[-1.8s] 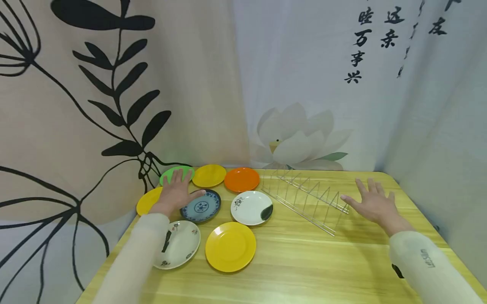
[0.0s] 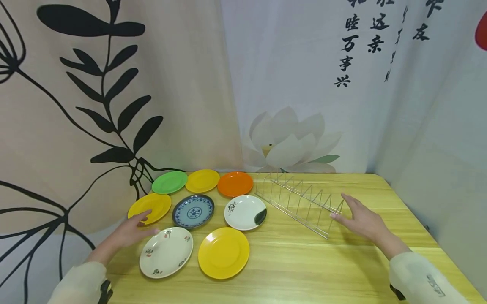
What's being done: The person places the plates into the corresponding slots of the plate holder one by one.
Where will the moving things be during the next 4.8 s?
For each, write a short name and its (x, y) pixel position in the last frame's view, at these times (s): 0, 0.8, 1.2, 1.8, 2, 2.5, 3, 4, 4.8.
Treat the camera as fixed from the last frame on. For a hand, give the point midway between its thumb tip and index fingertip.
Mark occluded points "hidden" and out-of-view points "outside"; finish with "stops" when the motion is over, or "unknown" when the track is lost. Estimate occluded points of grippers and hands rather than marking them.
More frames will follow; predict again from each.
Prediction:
cream plate with small floral prints: (167, 253) (167, 253) (167, 253) (165, 252) (165, 251) (168, 229) (195, 208) (239, 175) (270, 171)
left hand: (151, 220) (148, 235) (149, 240) (147, 241) (146, 239) (146, 223) (172, 201) (216, 170) (249, 165)

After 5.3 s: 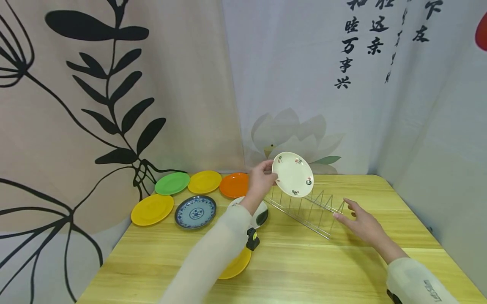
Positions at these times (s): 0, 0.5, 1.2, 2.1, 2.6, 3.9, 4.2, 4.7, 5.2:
cream plate with small floral prints: (293, 175) (310, 181) (322, 192) (333, 210) stops
left hand: (271, 169) (288, 174) (304, 177) (315, 180) (312, 182) (250, 182) (226, 189) (199, 204) (197, 226)

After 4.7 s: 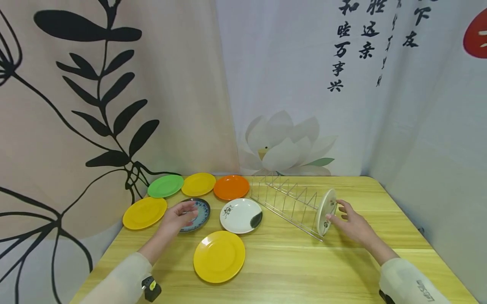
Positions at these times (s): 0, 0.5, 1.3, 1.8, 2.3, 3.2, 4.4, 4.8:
yellow plastic plate: (219, 257) (219, 257) (219, 257) (219, 257) (217, 258) (213, 257) (248, 195) (265, 187)
left hand: (192, 206) (190, 229) (194, 242) (197, 244) (197, 245) (195, 239) (226, 187) (243, 179)

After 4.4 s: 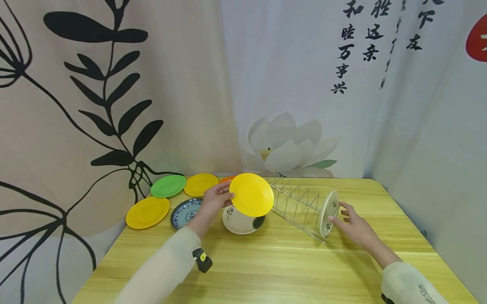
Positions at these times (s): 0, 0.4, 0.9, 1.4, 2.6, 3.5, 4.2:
yellow plastic plate: (252, 195) (268, 187) (293, 184) (301, 188) (315, 205) stops
left hand: (229, 188) (246, 180) (272, 177) (282, 178) (300, 188) (288, 187) (253, 187)

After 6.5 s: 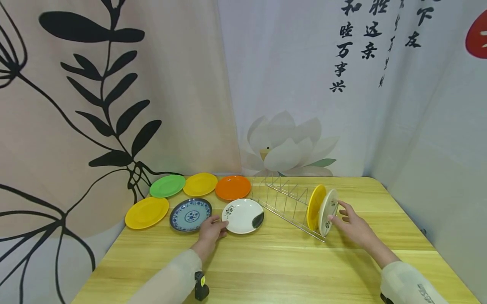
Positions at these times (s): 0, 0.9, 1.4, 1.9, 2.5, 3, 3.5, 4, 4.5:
white plate with dark leaf pattern: (243, 216) (242, 216) (239, 217) (235, 216) (232, 204) (236, 194) (246, 183) (262, 177) (280, 177)
left hand: (220, 219) (221, 220) (217, 219) (213, 214) (212, 200) (216, 189) (228, 179) (244, 173) (263, 173)

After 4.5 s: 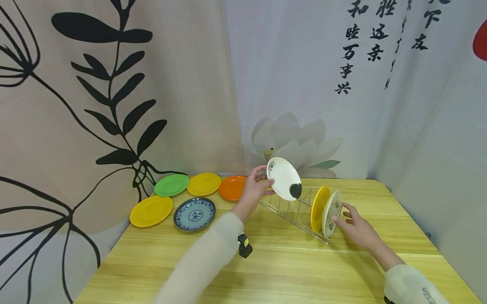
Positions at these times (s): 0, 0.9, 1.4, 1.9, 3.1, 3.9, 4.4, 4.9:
white plate with dark leaf pattern: (284, 178) (305, 188) (308, 202) stops
left hand: (267, 173) (291, 180) (296, 186) (285, 189) (181, 198) (166, 212) (168, 217) (170, 217)

